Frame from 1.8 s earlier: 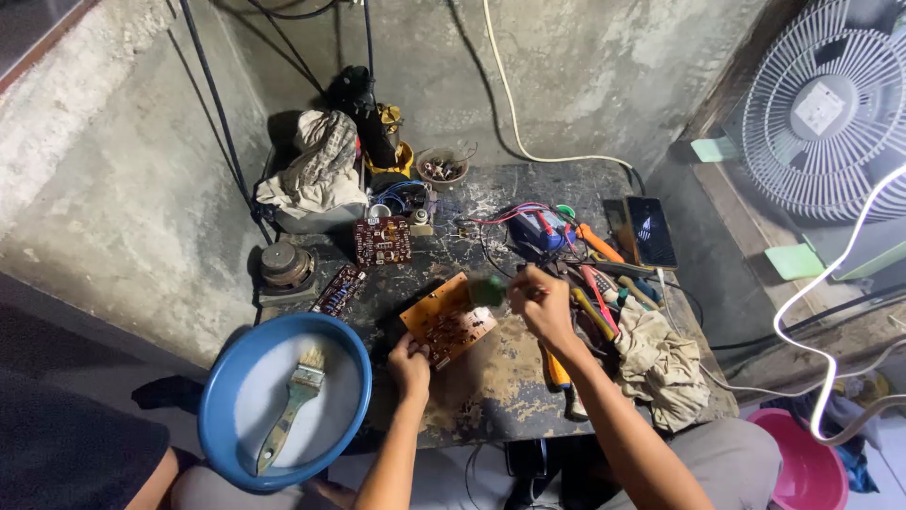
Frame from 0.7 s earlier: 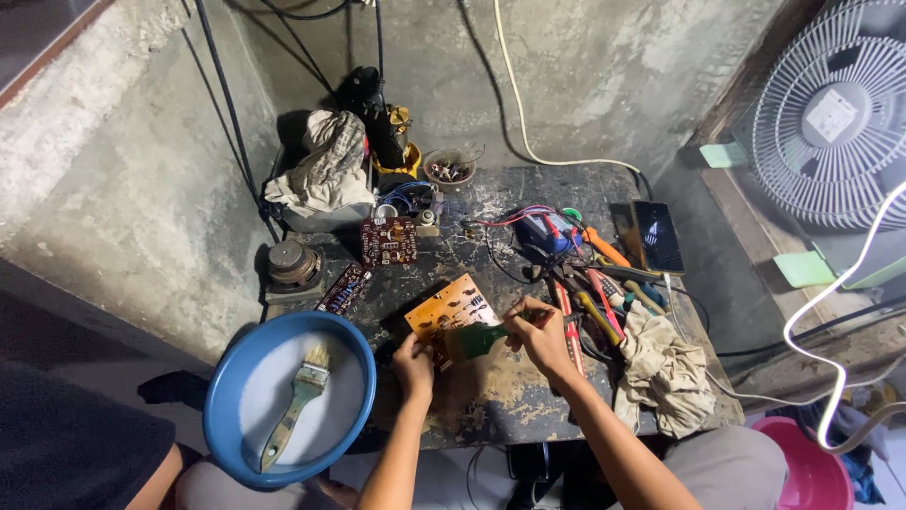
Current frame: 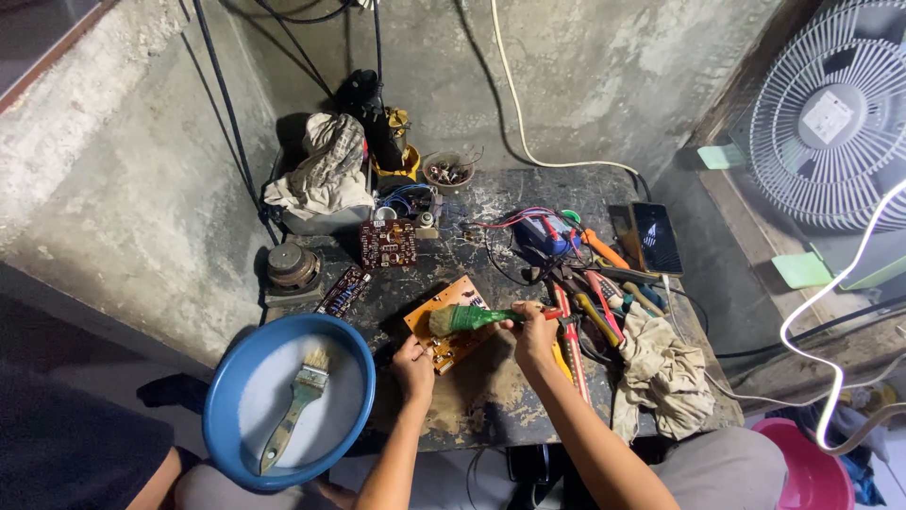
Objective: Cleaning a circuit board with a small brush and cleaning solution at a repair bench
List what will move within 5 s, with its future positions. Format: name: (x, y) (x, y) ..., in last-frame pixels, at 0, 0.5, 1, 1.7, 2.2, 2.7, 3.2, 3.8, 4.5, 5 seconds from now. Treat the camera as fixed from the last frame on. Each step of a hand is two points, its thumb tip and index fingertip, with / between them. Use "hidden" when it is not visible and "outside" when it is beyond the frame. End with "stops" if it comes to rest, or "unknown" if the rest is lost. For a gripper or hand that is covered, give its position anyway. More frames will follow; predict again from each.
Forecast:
green brush with red-tipped handle: (484, 317) (534, 312) (521, 358) (515, 378) (516, 376) (517, 387) (515, 378) (519, 373) (531, 368) (539, 361)
right hand: (511, 305)/(520, 308) (561, 272)/(558, 287) (442, 339)/(431, 312) (426, 353)/(420, 324) (443, 360)/(435, 344) (446, 369)/(430, 335) (452, 365)/(433, 330) (439, 349)/(439, 316) (461, 336)/(455, 301) (483, 324)/(467, 290)

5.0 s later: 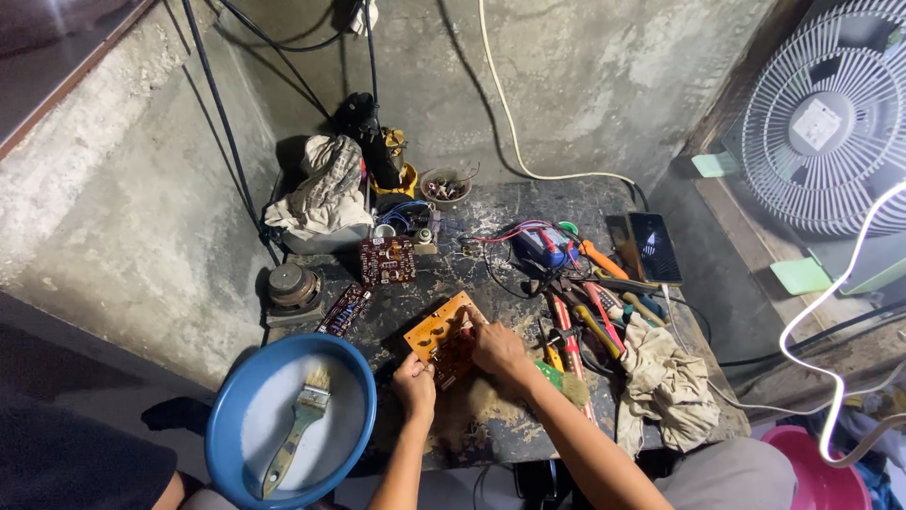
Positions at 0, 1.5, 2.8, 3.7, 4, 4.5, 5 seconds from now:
green brush with red-tipped handle: (544, 374) (523, 333) (457, 406) (527, 364) (473, 412) (520, 344) (520, 339)
right hand: (487, 338)/(470, 304) (554, 336)/(554, 336) (463, 435)/(459, 438) (534, 383)/(533, 382) (487, 430)/(488, 431) (538, 356)/(537, 360) (541, 350)/(539, 350)

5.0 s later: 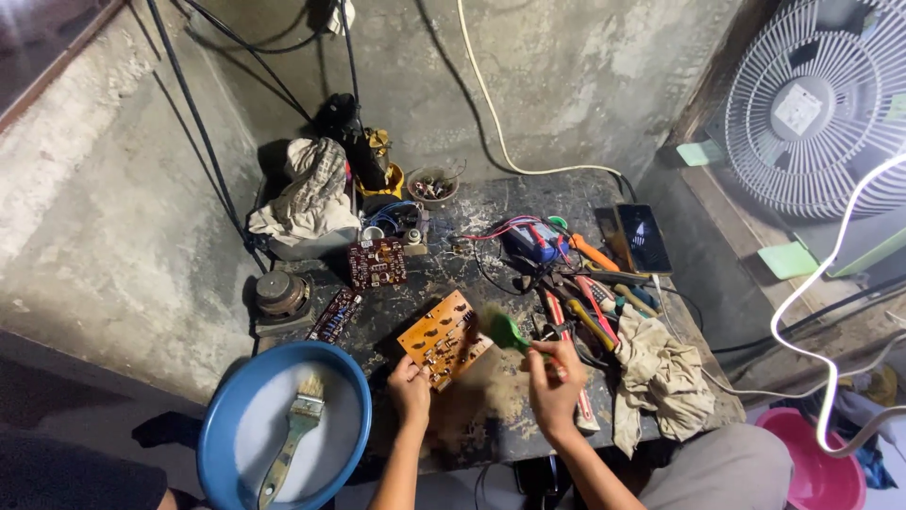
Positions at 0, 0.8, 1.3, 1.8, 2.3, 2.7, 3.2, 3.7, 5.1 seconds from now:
green brush with red-tipped handle: (512, 339) (443, 339) (441, 335) (474, 303) (501, 279) (488, 317) (475, 322) (472, 384) (510, 352)
left hand: (427, 370)/(428, 357) (425, 376)/(428, 373) (425, 374)/(422, 362) (429, 371)/(427, 358) (429, 372)/(429, 354) (423, 379)/(421, 352) (424, 375)/(419, 379) (426, 370)/(424, 355) (425, 371)/(424, 353)
right hand: (534, 349)/(532, 349) (459, 363)/(450, 375) (460, 355)/(454, 355) (498, 307)/(492, 302) (509, 282)/(501, 278) (510, 331)/(506, 338) (487, 343)/(491, 351) (485, 411)/(486, 417) (547, 357)/(546, 363)

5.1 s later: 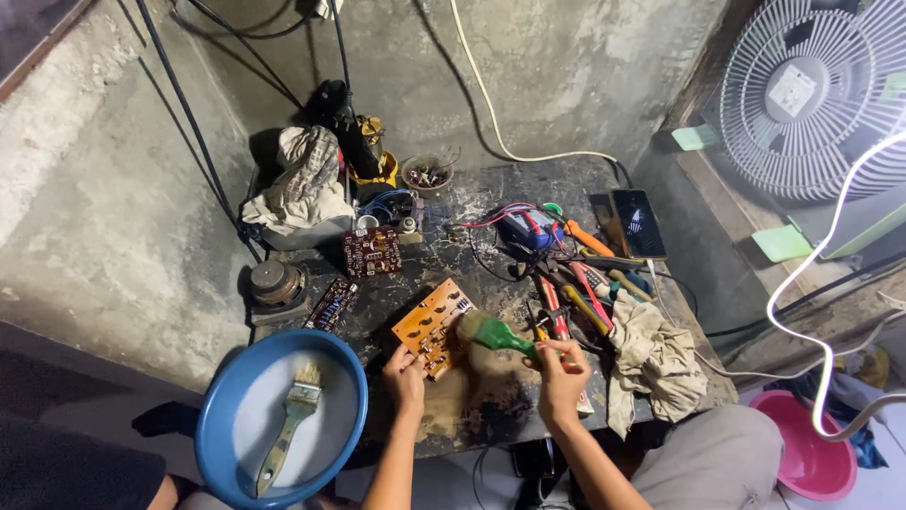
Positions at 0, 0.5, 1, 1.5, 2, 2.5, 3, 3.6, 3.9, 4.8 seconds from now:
green brush with red-tipped handle: (507, 339) (517, 350) (520, 346) (485, 363) (497, 356) (510, 333) (492, 348) (491, 351) (500, 348) (510, 345)
left hand: (423, 358)/(422, 341) (419, 358)/(422, 354) (422, 355)/(411, 344) (421, 352)/(411, 339) (420, 359)/(421, 360) (419, 355)/(407, 343) stops
right hand: (543, 343)/(543, 348) (549, 357)/(551, 360) (558, 345)/(560, 343) (517, 360)/(520, 364) (535, 355)/(534, 358) (541, 330)/(545, 333) (520, 341)/(525, 342) (522, 345)/(525, 347) (530, 346)/(532, 348) (541, 344)/(543, 345)

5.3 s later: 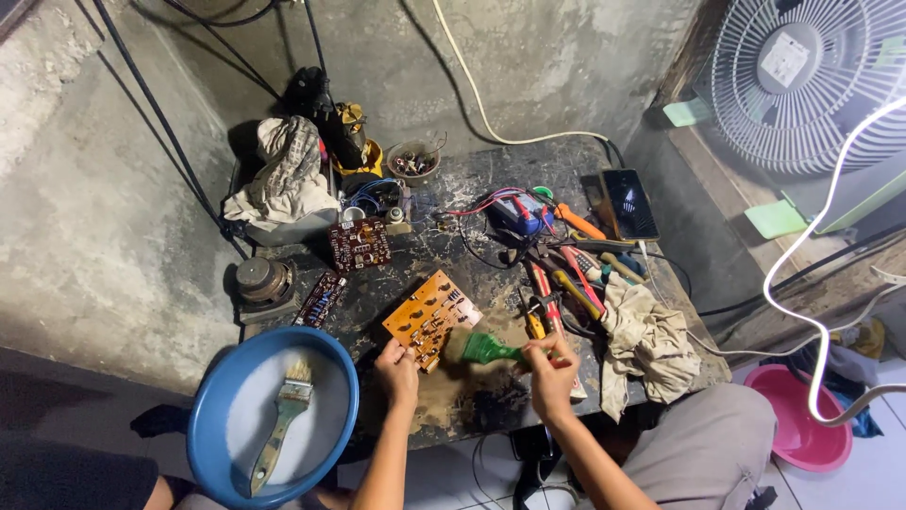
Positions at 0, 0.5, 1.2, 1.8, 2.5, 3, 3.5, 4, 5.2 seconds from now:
green brush with red-tipped handle: (495, 350) (489, 338) (509, 338) (519, 321) (497, 330) (489, 339) (507, 315) (491, 323) (500, 332)
left hand: (411, 347)/(398, 338) (412, 350)/(412, 346) (412, 350)/(414, 350) (412, 349)/(405, 351) (412, 347)/(415, 346) (413, 350)/(418, 342) (411, 350)/(402, 338) stops
right hand: (528, 346)/(529, 352) (507, 353)/(509, 363) (528, 351)/(526, 354) (546, 328)/(546, 329) (525, 332)/(525, 335) (525, 334)/(527, 345) (540, 311)/(543, 317) (531, 314)/(530, 321) (537, 327)/(540, 328)

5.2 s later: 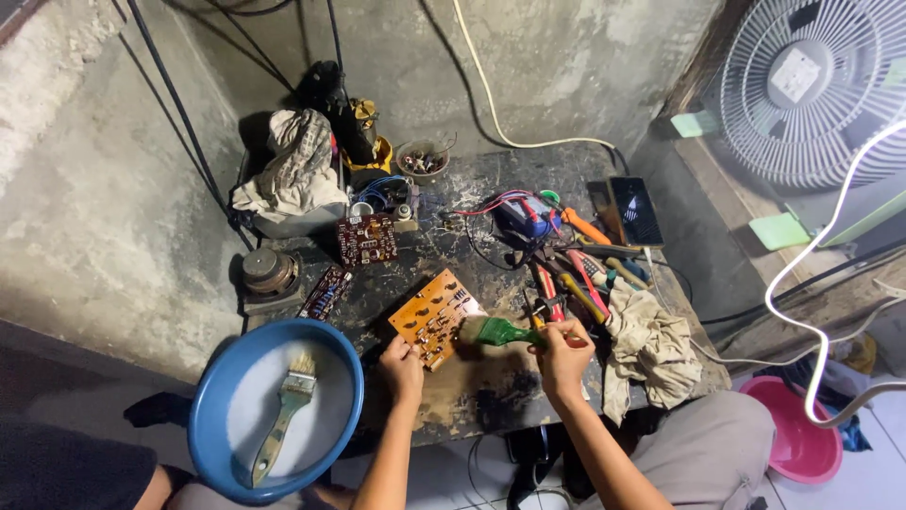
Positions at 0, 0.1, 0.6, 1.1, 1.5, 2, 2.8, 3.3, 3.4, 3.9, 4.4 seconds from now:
green brush with red-tipped handle: (507, 333) (501, 341) (511, 320) (523, 324) (491, 356) (464, 359) (469, 287) (475, 287) (470, 290) (465, 268) (472, 297)
left hand: (415, 345)/(404, 333) (417, 343)/(404, 331) (416, 347)/(409, 356) (416, 345)/(418, 347) (416, 344)/(420, 342) (413, 363)/(421, 339) (418, 346)/(411, 335) (419, 347)/(416, 352) (411, 353)/(409, 332) (418, 344)/(406, 333) (417, 349)/(418, 336)
right hand: (544, 329)/(546, 330) (533, 338)/(535, 341) (537, 329)/(538, 331) (548, 333)/(550, 339) (520, 356)/(522, 361) (494, 368)/(491, 372) (477, 315)/(479, 318) (517, 297)/(501, 303) (512, 302)/(490, 304) (483, 273)/(463, 279) (493, 321)/(475, 321)

